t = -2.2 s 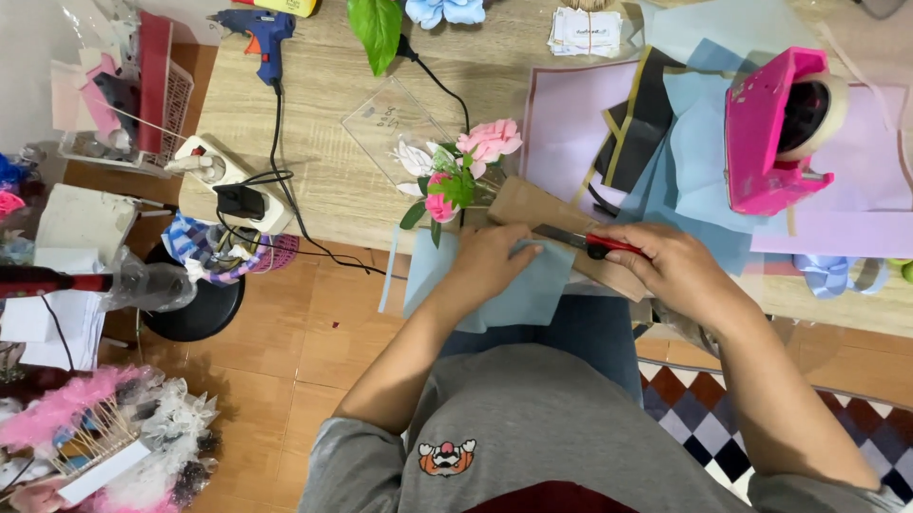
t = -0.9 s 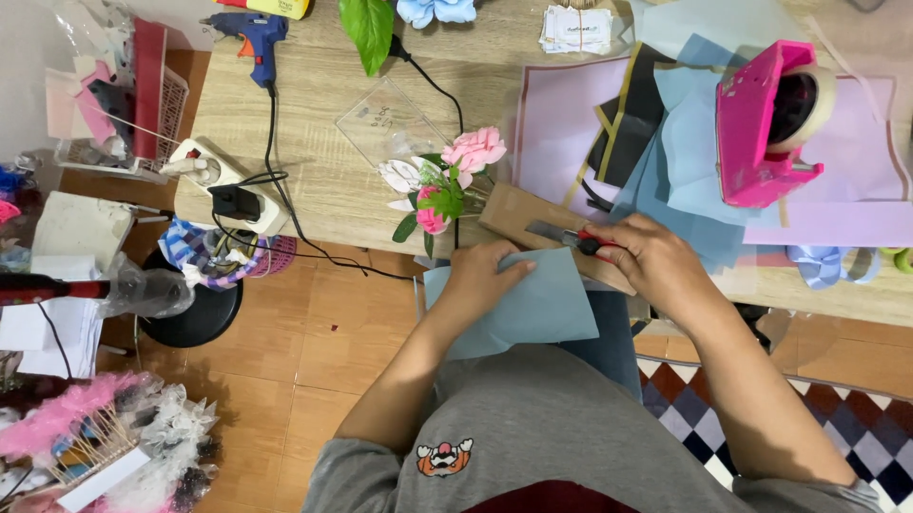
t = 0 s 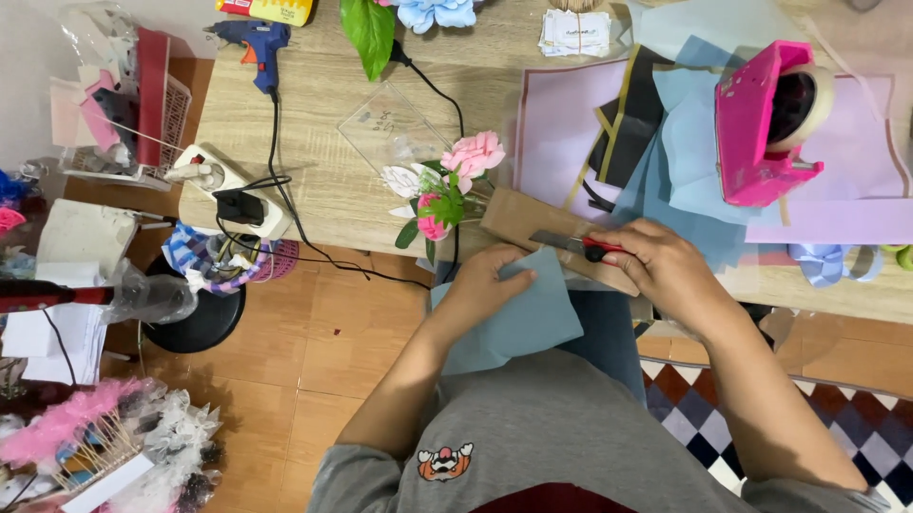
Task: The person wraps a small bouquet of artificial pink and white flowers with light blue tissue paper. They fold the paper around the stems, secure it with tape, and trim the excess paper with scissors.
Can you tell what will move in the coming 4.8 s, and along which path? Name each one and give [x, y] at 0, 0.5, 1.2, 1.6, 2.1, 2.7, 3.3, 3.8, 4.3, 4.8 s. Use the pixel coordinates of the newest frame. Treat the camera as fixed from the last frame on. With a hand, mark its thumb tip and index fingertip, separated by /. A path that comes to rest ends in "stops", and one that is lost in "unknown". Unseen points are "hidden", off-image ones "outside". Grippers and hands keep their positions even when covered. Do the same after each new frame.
red utility knife: [591, 249] [617, 235] outside outside outside stops
light blue wrapping paper sheet: [514, 313] [512, 314] [535, 325] [555, 318] [577, 292] [602, 268] [644, 281] [629, 292] [637, 269] [650, 267]
left hand: [535, 271]/[531, 278] [531, 281]/[522, 278] [550, 289]/[552, 296] [573, 288]/[562, 301] [596, 267]/[586, 276] [591, 230]/[587, 233] [591, 224]/[608, 202] [563, 237]/[577, 245] [381, 141]/[386, 135] [391, 144]/[379, 159]
right hand: [605, 256]/[593, 240] [629, 250]/[620, 225] outside outside [667, 257]/[668, 234] [673, 259]/[653, 206] [640, 262]/[646, 232] [645, 282]/[639, 253] [652, 264]/[656, 234] [672, 258]/[683, 221]

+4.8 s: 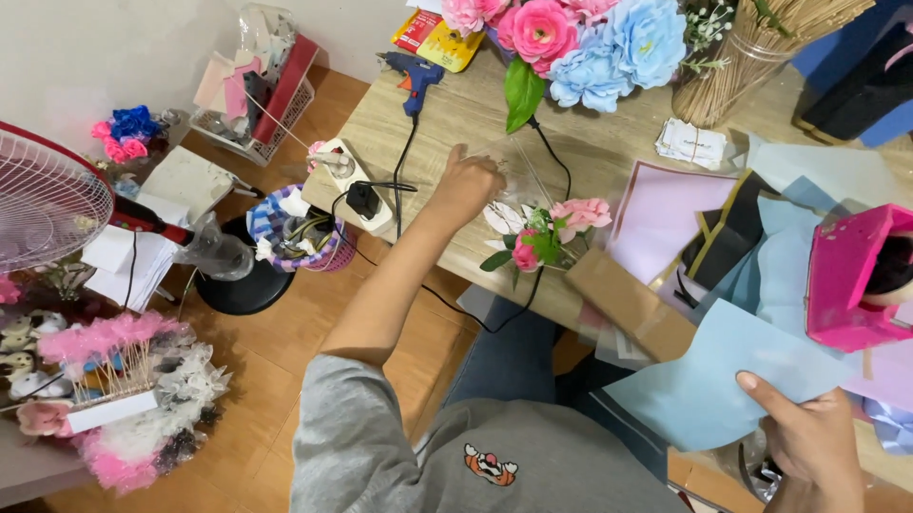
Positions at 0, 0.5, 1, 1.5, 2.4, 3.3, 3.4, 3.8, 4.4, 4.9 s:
light blue wrapping paper sheet: [720, 379] [721, 379] [759, 347] [781, 332] [708, 274] [792, 295] [798, 295] [796, 288] [781, 273] [781, 273]
pink tape dispenser: [860, 278] [860, 278] [860, 278] [860, 278] [860, 278] outside outside outside [860, 279] [860, 279]
small flower bouquet in cardboard holder: [585, 268] [585, 268] [585, 268] [585, 268] [585, 268] [585, 268] [585, 268] [585, 268] [585, 268] [617, 264]
left hand: [503, 195]/[489, 204] [481, 158]/[489, 156] [495, 148]/[505, 135] [766, 313]/[759, 321] [677, 253]/[669, 221] [794, 257]/[777, 228] [797, 260]/[782, 230] [796, 253]/[780, 231] [610, 291]/[616, 283] [604, 321]/[587, 287]
right hand: [746, 376]/[763, 346] [759, 372]/[779, 344] [837, 352]/[846, 339] [816, 365]/[821, 354] [747, 384]/[773, 364] outside outside [901, 328]/outside [794, 359]/[827, 345] [626, 373]/[686, 324]

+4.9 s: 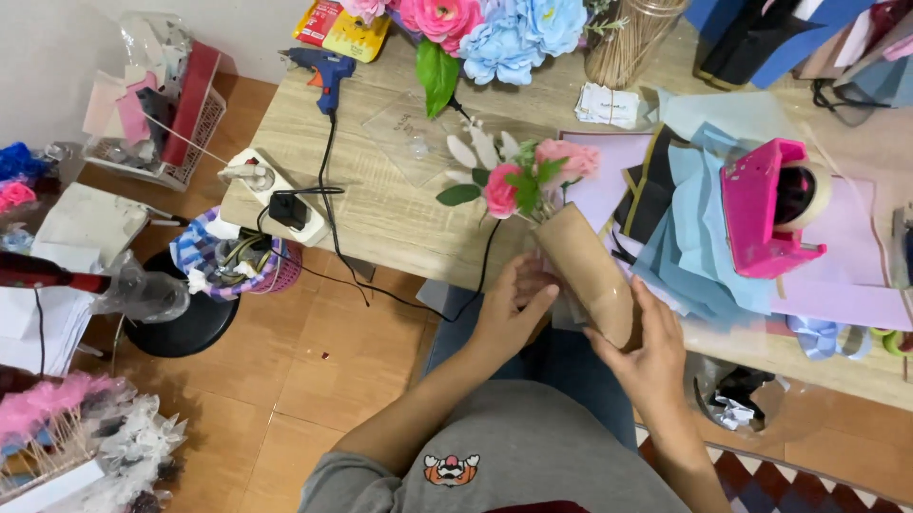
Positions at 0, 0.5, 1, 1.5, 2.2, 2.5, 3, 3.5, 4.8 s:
small flower bouquet in cardboard holder: [561, 228] [596, 255] [611, 279] [610, 279] [601, 292] [601, 296] [608, 302] [612, 298] [621, 281]
left hand: [557, 286]/[537, 256] [595, 284]/[587, 234] [599, 311]/[606, 259] [613, 305]/[612, 260] [602, 323]/[597, 269] [602, 327]/[597, 274] [612, 332]/[606, 282] [614, 331]/[611, 277] [622, 312]/[620, 288]
right hand: [587, 332]/[633, 275] [657, 294]/[664, 278] [634, 285]/[652, 264] [636, 279]/[656, 257] [627, 288]/[647, 271] [629, 290]/[644, 280] [641, 297]/[655, 284] [641, 301]/[662, 277] [643, 297]/[652, 292]

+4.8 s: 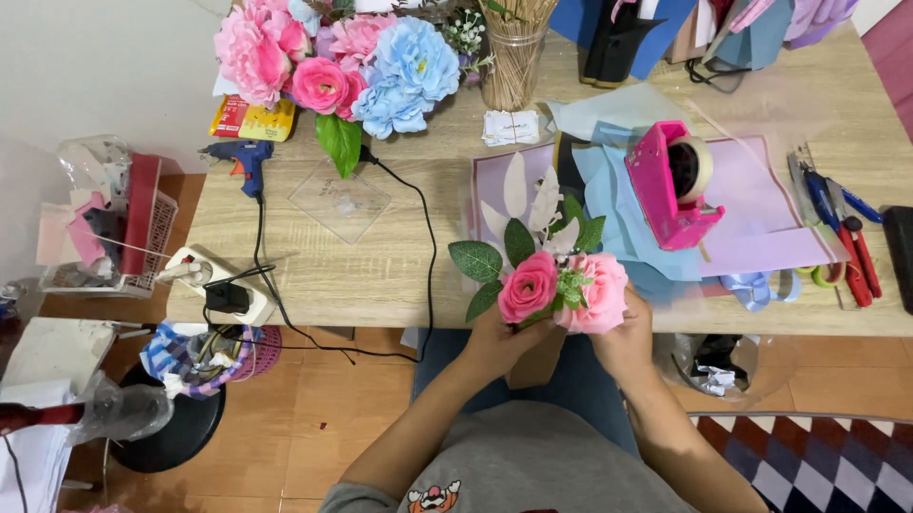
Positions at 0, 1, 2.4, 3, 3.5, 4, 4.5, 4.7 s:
small flower bouquet in cardboard holder: [545, 289] [551, 253] [541, 280] [539, 295] [519, 277] [515, 285] [521, 294] [522, 283]
left hand: [555, 318]/[549, 296] [527, 267]/[521, 214] [520, 293]/[528, 264] [521, 323]/[511, 282] [521, 309]/[500, 275] [519, 302]/[500, 274] [530, 300]/[509, 261] [520, 293]/[505, 261]
right hand: [567, 299]/[573, 293] [550, 318]/[552, 287] [560, 288]/[560, 267] [621, 292]/[623, 277] [572, 321]/[581, 307] [556, 319]/[561, 313] [523, 342]/[521, 340] [515, 333]/[512, 328]

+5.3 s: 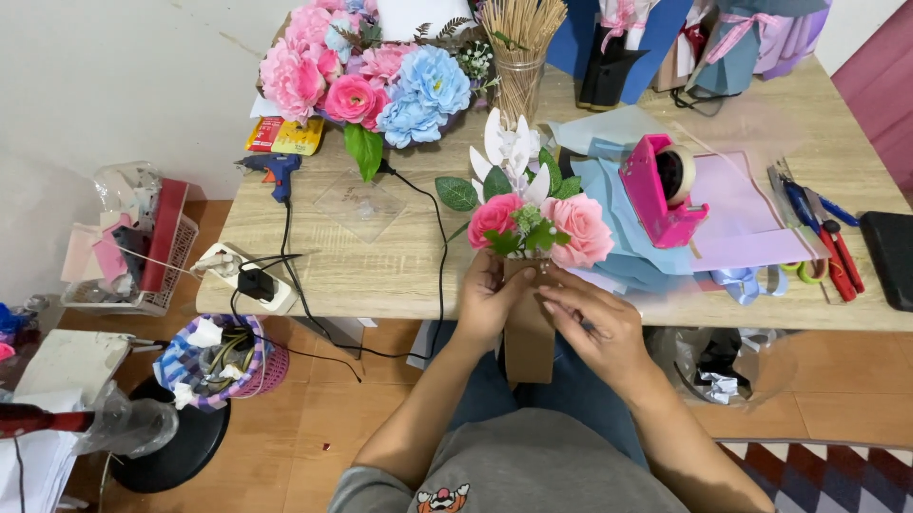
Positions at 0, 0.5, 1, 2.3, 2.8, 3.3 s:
pink tape dispenser: [660, 190] [660, 190] hidden [663, 163] [669, 160] [646, 163]
small flower bouquet in cardboard holder: [528, 259] [548, 252] [605, 234] [514, 202] [503, 205] [503, 203]
left hand: [534, 272]/[519, 241] [552, 272]/[533, 228] [566, 293]/[564, 252] [500, 255]/[488, 230] [493, 259]/[485, 239] [495, 253]/[492, 234]
right hand: [542, 299]/[536, 285] [592, 302]/[607, 277] [591, 299]/[593, 279] [653, 224]/[716, 188] [653, 221]/[699, 194] [631, 225]/[668, 193]

